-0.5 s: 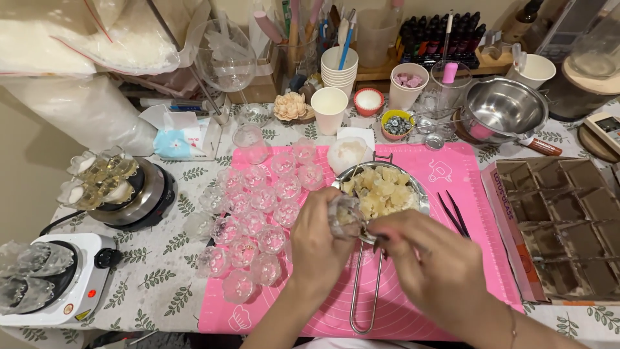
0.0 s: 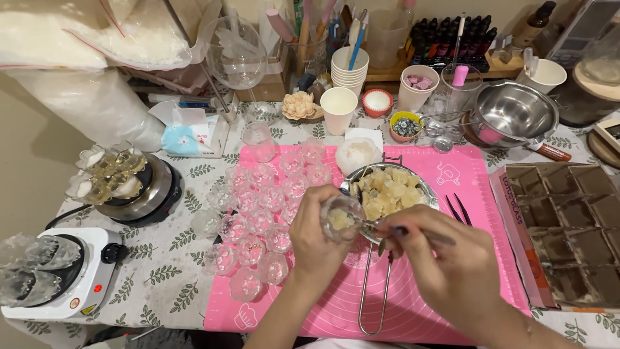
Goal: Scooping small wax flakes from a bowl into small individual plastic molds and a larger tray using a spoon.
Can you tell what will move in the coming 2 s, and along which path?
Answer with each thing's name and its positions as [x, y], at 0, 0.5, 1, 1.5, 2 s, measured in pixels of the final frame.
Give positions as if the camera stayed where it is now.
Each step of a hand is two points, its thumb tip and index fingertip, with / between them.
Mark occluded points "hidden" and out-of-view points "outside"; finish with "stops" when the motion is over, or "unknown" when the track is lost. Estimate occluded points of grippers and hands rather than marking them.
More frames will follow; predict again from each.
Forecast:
small clear faceted cup with wax: [341, 218] [332, 208] [332, 215] [345, 226] [356, 243]
slim metal spoon: [407, 232] [405, 207] [391, 210] [397, 246] [426, 216]
left hand: [360, 214]/[335, 192] [347, 212]/[324, 189] [355, 211]/[328, 193] [363, 219]/[337, 198] [380, 267]/[370, 228]
right hand: [403, 223]/[389, 224] [424, 201]/[399, 207] [406, 200]/[379, 210] [384, 241]/[381, 237] [426, 208]/[406, 232]

